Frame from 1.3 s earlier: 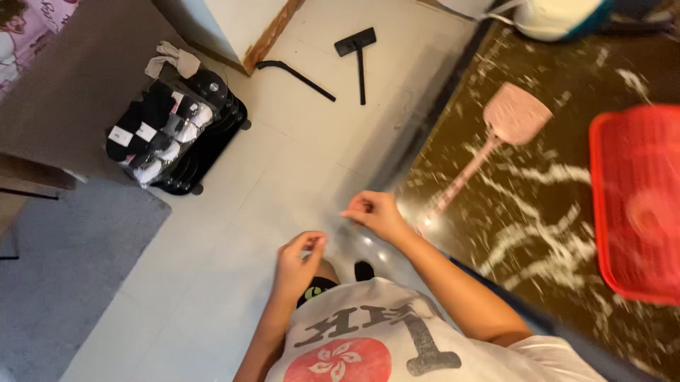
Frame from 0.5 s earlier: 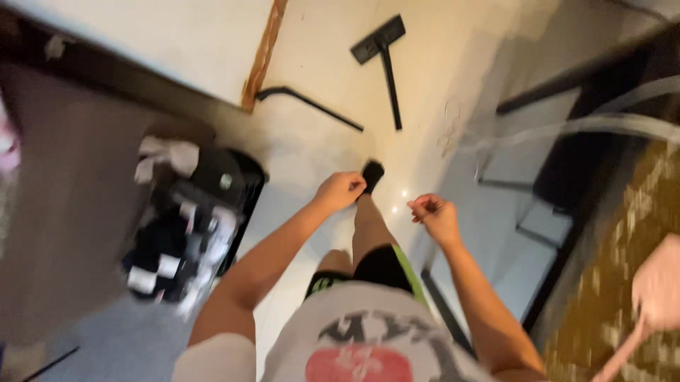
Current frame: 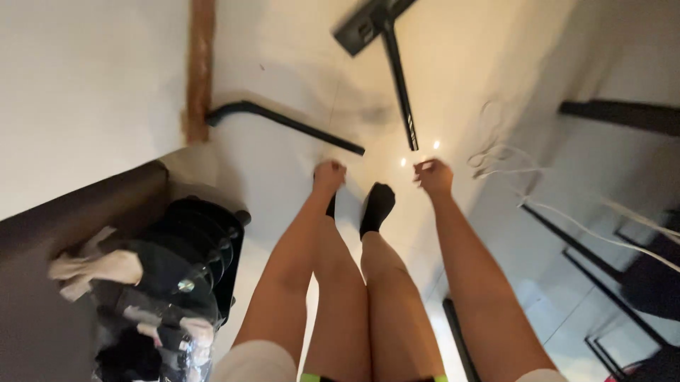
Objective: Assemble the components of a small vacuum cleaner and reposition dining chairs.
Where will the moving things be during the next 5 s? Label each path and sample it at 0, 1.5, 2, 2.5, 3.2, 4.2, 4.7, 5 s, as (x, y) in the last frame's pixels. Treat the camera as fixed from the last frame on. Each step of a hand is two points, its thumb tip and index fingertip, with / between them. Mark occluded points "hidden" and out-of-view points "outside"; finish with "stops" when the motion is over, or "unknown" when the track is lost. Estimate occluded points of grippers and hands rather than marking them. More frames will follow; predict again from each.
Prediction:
black curved vacuum handle tube: (287, 121) outside hidden hidden hidden hidden hidden hidden
black floor nozzle with tube: (391, 45) outside outside hidden hidden hidden hidden hidden
left hand: (345, 169)/(340, 167) (361, 57)/(351, 33) unknown
right hand: (414, 164)/(418, 166) (441, 66)/(441, 77) unknown

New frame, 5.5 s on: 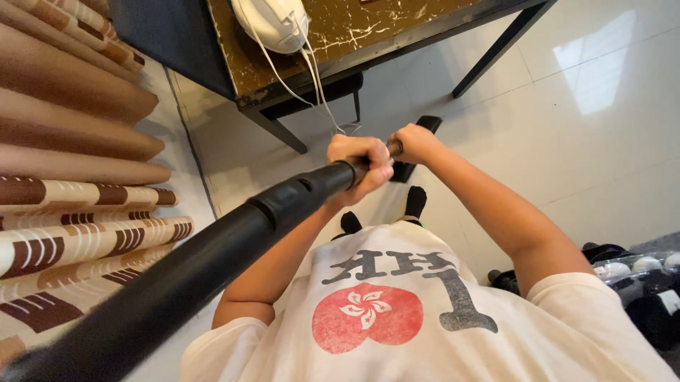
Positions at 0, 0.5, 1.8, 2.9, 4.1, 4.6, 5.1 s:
black curved vacuum handle tube: (308, 191) (311, 158) (399, 41) (300, 105) (362, 218) (359, 209) (330, 207)
black floor nozzle with tube: (414, 151) (425, 145) (413, 170) (393, 161) (393, 161) (393, 161) (402, 169)
left hand: (388, 165)/(369, 170) (375, 132)/(370, 149) (442, 25)/(430, 56) (349, 93)/(346, 105) (387, 196)/(383, 179) (362, 216)/(361, 216) (328, 217)/(325, 222)
right hand: (392, 156)/(390, 147) (391, 155)/(393, 141) (421, 152)/(412, 138) (420, 156)/(415, 157) (398, 182)/(405, 181) (392, 195)/(404, 178) (372, 200)/(381, 202)

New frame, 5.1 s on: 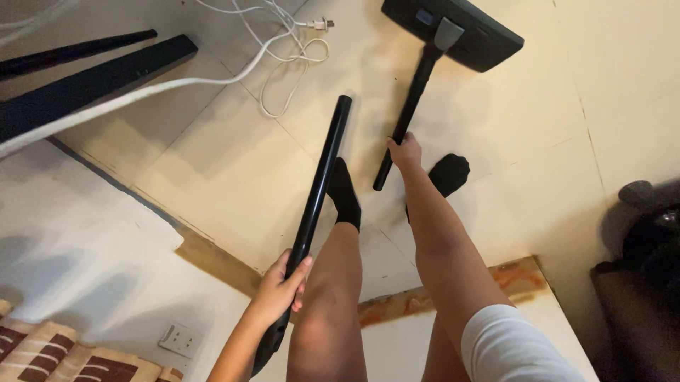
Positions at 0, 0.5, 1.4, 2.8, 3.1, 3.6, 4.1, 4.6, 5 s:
black curved vacuum handle tube: (308, 228) (339, 296) outside (380, 300) (403, 296) (368, 215) (465, 172) (439, 225) (406, 247)
black floor nozzle with tube: (432, 58) (498, 40) outside (479, 81) (379, 115) (403, 111) (433, 80) outside (343, 47)
left hand: (310, 259)/(308, 264) (331, 354)/(323, 355) outside outside unknown
right hand: (387, 139)/(402, 135) (471, 98)/(471, 114) outside (394, 165)/(406, 179) (384, 164)/(394, 179) (415, 148)/(417, 168) (478, 91)/(487, 120) (412, 47)/(429, 63) (370, 78)/(378, 100)

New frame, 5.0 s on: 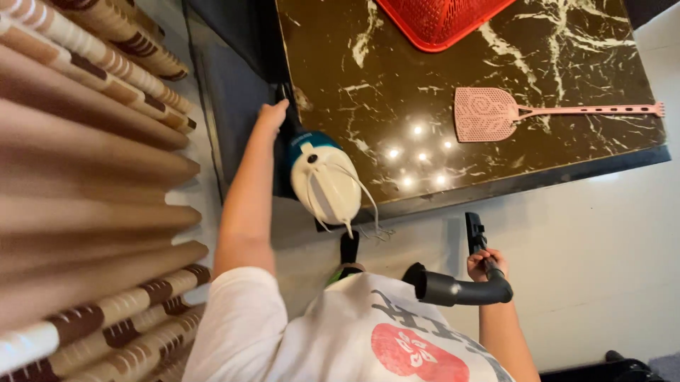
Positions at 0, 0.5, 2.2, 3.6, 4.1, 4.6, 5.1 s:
black curved vacuum handle tube: (487, 293) (487, 323) (475, 242) (468, 205) (463, 190) (473, 185) (466, 201)
black floor nozzle with tube: (476, 233) (476, 261) (481, 191) (564, 164) (558, 174) (546, 209) (549, 195)
white and teal vacuum cleaner body: (324, 178) (324, 178) (521, 5) (505, 108) (505, 108) (411, 123) (414, 104)
black ribbed vacuum hose: (284, 101) (293, 104) outside (505, 47) (507, 71) (523, 97) (534, 100)
left hand: (287, 98)/(278, 111) (288, 63)/(288, 72) outside (514, 130)/(535, 125) (436, 98)/(447, 67) (414, 109)/(417, 84) (402, 98)/(386, 82)
right hand: (487, 245)/(489, 251) (488, 274)/(490, 279) (496, 190)/(493, 190) (536, 176)/(527, 180) (525, 176)/(515, 173) (526, 196)/(507, 182) (523, 198)/(512, 187)

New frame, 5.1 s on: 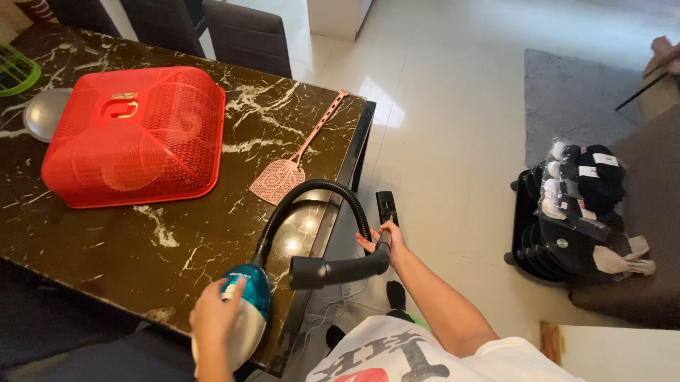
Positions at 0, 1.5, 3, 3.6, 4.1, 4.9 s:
black curved vacuum handle tube: (363, 267) (437, 227) (441, 160) (418, 125) (395, 124) (405, 122)
black floor nozzle with tube: (387, 209) (414, 184) (426, 141) (448, 140) (438, 150) (421, 171)
white and teal vacuum cleaner body: (236, 316) (286, 210) stops
black ribbed vacuum hose: (313, 185) (331, 201) (297, 163) (316, 110) (321, 110) (319, 105)
left hand: (245, 282)/(226, 284) (434, 255)/(407, 227) (386, 145)/(386, 151) (336, 82)/(346, 83) (351, 80)/(364, 80) (354, 75)/(357, 73)
right hand: (380, 227)/(370, 228) (423, 190)/(428, 199) (433, 142)/(433, 146) (424, 119)/(425, 120) (412, 125)/(418, 127) (409, 147)/(412, 148)

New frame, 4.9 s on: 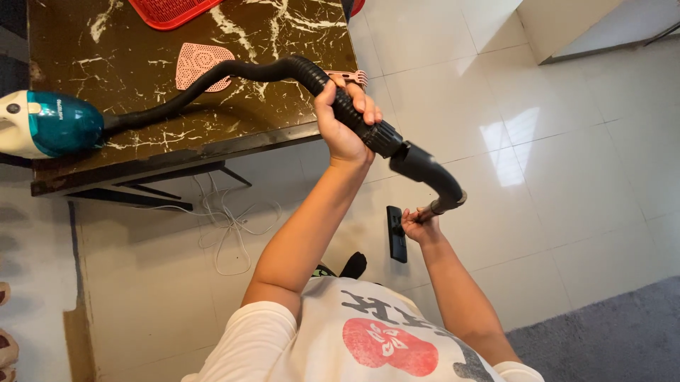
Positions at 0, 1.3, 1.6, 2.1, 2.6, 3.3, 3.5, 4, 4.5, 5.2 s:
black curved vacuum handle tube: (444, 186) (439, 183) (436, 182) (439, 184) (442, 182) (427, 179) (422, 183) (380, 168) (383, 176) (393, 174)
black floor nozzle with tube: (398, 233) (399, 234) (398, 237) (397, 235) (391, 239) (353, 236) (346, 234) (359, 181) (355, 190) (345, 213)
black ribbed vacuum hose: (239, 69) (212, 64) (215, 54) (210, 43) (227, 41) (227, 31) (241, 31) (261, 12) (255, 40) (285, 39)
left hand: (328, 84)/(341, 86) (304, 100)/(319, 97) (301, 100)/(317, 96) (296, 102)/(312, 99) (310, 94)/(328, 91) (324, 100)/(339, 95) (333, 104)/(345, 100) (332, 117)/(341, 119) (328, 129)/(333, 126) (325, 113)/(341, 118)
right hand: (418, 207)/(420, 210) (420, 205)/(420, 209) (419, 205)/(418, 210) (418, 207)/(418, 211) (413, 209)/(412, 213) (385, 200)/(378, 199) (385, 195)/(375, 199) (396, 160)/(377, 170) (364, 178)/(371, 178) (376, 184)/(378, 179)

